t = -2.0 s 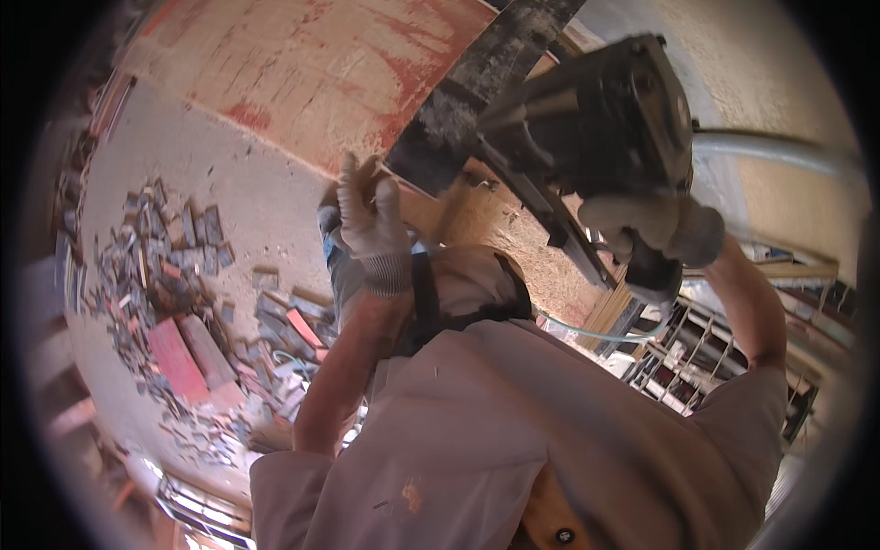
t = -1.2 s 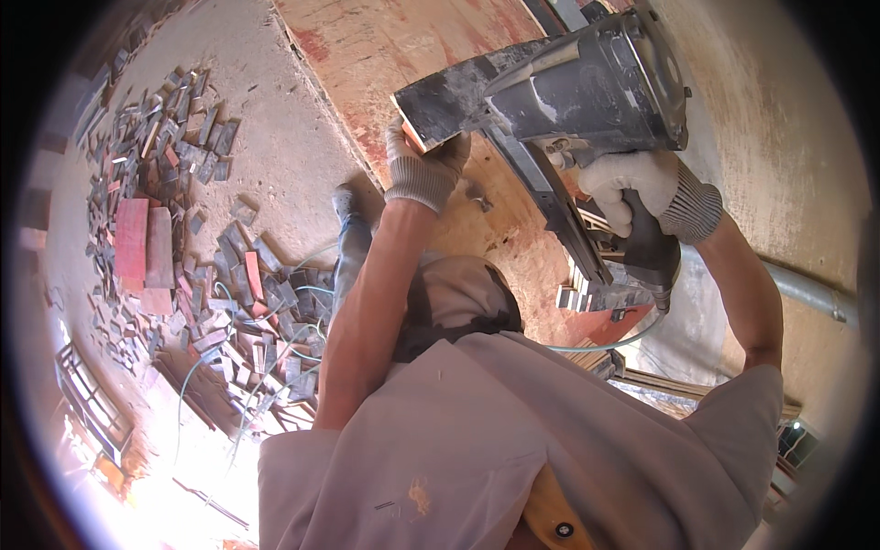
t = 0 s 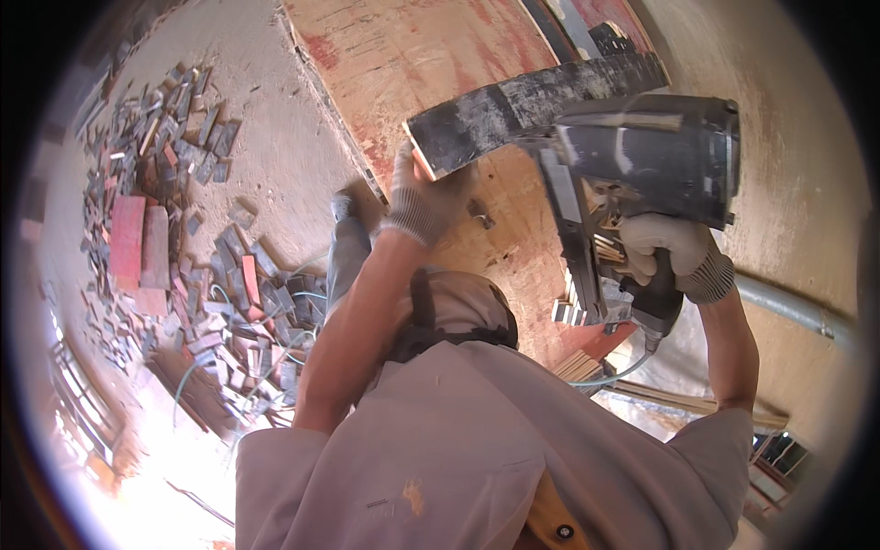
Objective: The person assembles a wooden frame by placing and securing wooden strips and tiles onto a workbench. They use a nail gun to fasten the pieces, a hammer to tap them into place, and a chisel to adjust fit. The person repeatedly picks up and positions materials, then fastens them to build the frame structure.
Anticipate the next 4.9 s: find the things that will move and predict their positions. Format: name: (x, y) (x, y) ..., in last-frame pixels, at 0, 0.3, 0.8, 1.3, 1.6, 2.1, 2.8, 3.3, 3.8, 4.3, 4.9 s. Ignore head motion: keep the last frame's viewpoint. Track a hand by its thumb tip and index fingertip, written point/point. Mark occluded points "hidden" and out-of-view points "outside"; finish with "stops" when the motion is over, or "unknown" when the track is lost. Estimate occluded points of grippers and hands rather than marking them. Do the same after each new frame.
black pneumatic nail gun: (639, 172) (739, 140) (758, 55) (735, 44) (738, 44) (738, 52) (574, 238) (529, 274) stops
claw hammer with wooden handle: (474, 220) (474, 220) (474, 220) (474, 220) (474, 220) (474, 220) (474, 220) (474, 220) (533, 216) (596, 73) (507, 213)
worn black plank with gray patches: (529, 104) (563, 95) (564, 106) (570, 103) (572, 98) (574, 98) (536, 108) (495, 110) (535, 108) (540, 109) (587, 84)
left hand: (415, 140)/(443, 130) (390, 86)/(397, 112) (629, 76)/(602, 82) (629, 79)/(602, 84) (633, 64)/(603, 74) (632, 63)/(603, 73) (633, 73)/(615, 53) (618, 72)/(612, 55) (531, 98)/(504, 102) (528, 101)/(503, 104) (507, 100)/(501, 100)
right hand: (631, 234)/(658, 258) (681, 216)/(690, 238) (707, 119)/(711, 127) (699, 103)/(702, 109) (701, 108)/(701, 112) (687, 116)/(691, 129) (553, 261)/(561, 259) (436, 242)/(468, 256) (501, 249)/(474, 253) (489, 258)/(478, 260) (482, 278)/(491, 281)

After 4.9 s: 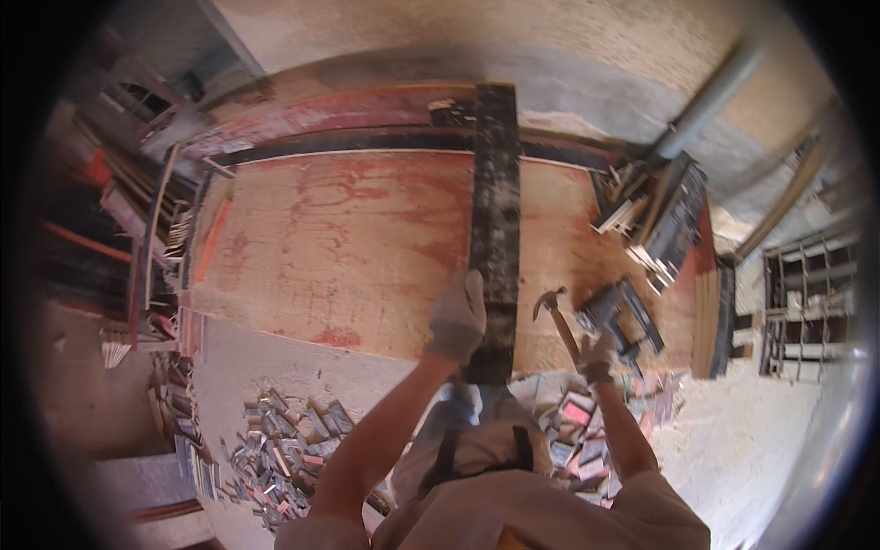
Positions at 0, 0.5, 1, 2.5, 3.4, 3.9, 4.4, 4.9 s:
black pneumatic nail gun: (616, 313) (603, 315) hidden (238, 277) stops
claw hammer with wooden handle: (558, 319) (541, 350) hidden hidden hidden hidden hidden hidden
smooth black plank: (151, 234) (151, 234) (151, 234) (156, 231) (110, 258) stops
orange-red wooden strip: (212, 241) (212, 241) (212, 241) (164, 293) (156, 305) (159, 302) stops
left hand: (477, 279)/(472, 274) (481, 286)/(478, 276) (276, 385)/(275, 380) (173, 315)/(167, 301) (162, 319)/(157, 292) (159, 313)/(154, 286) stops
right hand: (590, 336)/(597, 329) (612, 306)/(619, 298) (490, 410)/(499, 399) (218, 306)/(220, 308) (159, 298)/(167, 297) (160, 302)/(169, 302) stops

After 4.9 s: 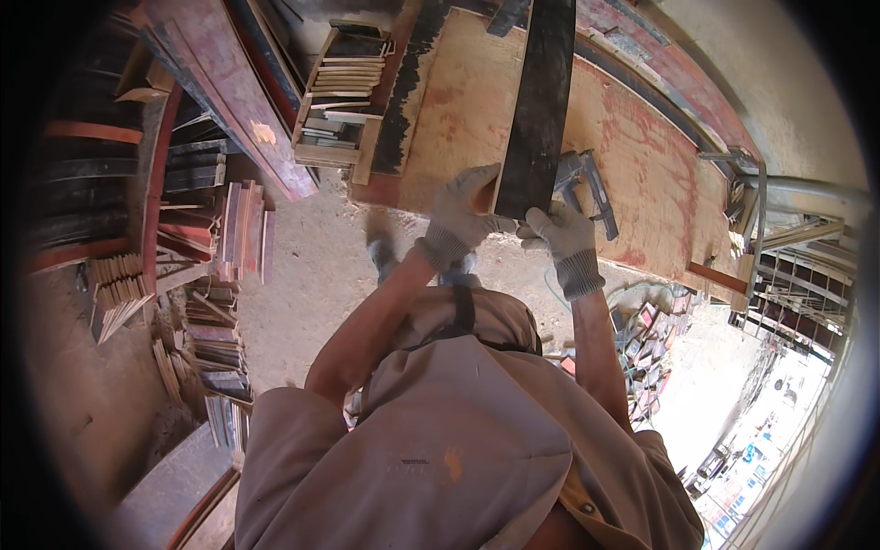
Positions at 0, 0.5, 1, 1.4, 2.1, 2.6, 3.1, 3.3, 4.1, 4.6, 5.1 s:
black pneumatic nail gun: (583, 183) (583, 183) (583, 183) (569, 186) (592, 262) (572, 244) (563, 240) (557, 239) (590, 227) (598, 227) (598, 237)
smooth black plank: (542, 96) (583, 45) (628, 48) (634, 46) (509, 112) (507, 108) (503, 106) (500, 107) (507, 96) (508, 96) (515, 91)
orange-red wooden strip: (484, 197) hidden hidden hidden (456, 188) (467, 181) (476, 186) (480, 188) (492, 195) stops
left hand: (514, 226)/(496, 166) (505, 233)/(512, 192) (500, 240)/(509, 203) (496, 246)/(504, 211) (486, 210)/(494, 172) (492, 214)/(499, 170) (492, 213)/(503, 176) (492, 212)/(504, 174) (499, 210)/(505, 174) (494, 210)/(495, 179) (490, 211)/(497, 181)
right hand: (529, 210)/(528, 212) (519, 220)/(516, 221) (555, 209)/(581, 199) (543, 202)/(568, 185) (580, 314)/(562, 316) (560, 316)/(540, 307) (558, 315)/(540, 311) (550, 312)/(534, 310) (589, 282)/(592, 290) (609, 280)/(611, 287) (612, 283)/(616, 295)

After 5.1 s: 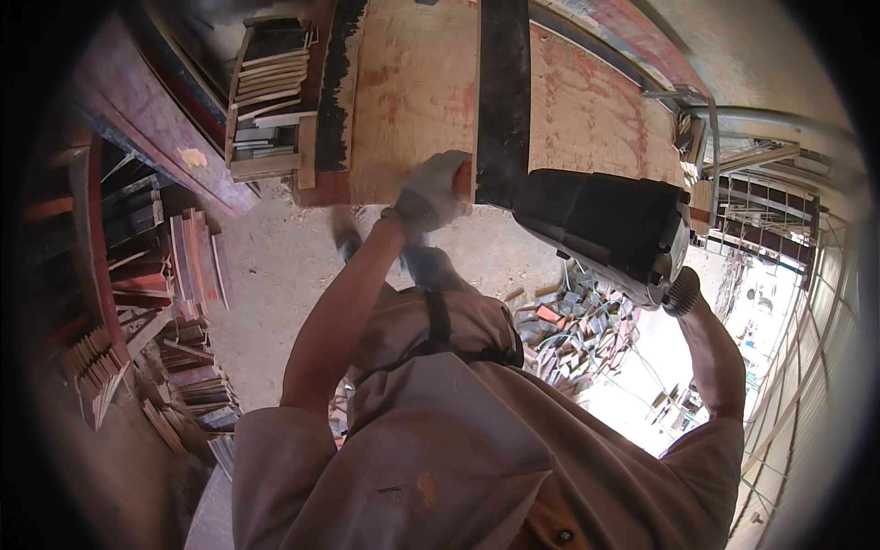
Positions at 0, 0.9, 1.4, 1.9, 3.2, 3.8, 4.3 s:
black pneumatic nail gun: (605, 231) outside outside outside outside outside (580, 200)
smooth black plank: (503, 82) (470, 57) (480, 48) (482, 48) (487, 50) (482, 50) (472, 58)
left hand: (469, 202)/(470, 169) outside outside outside outside outside outside
right hand: (613, 264)/(616, 273) (606, 2)/(614, 6) outside outside outside outside (566, 203)/(564, 197)

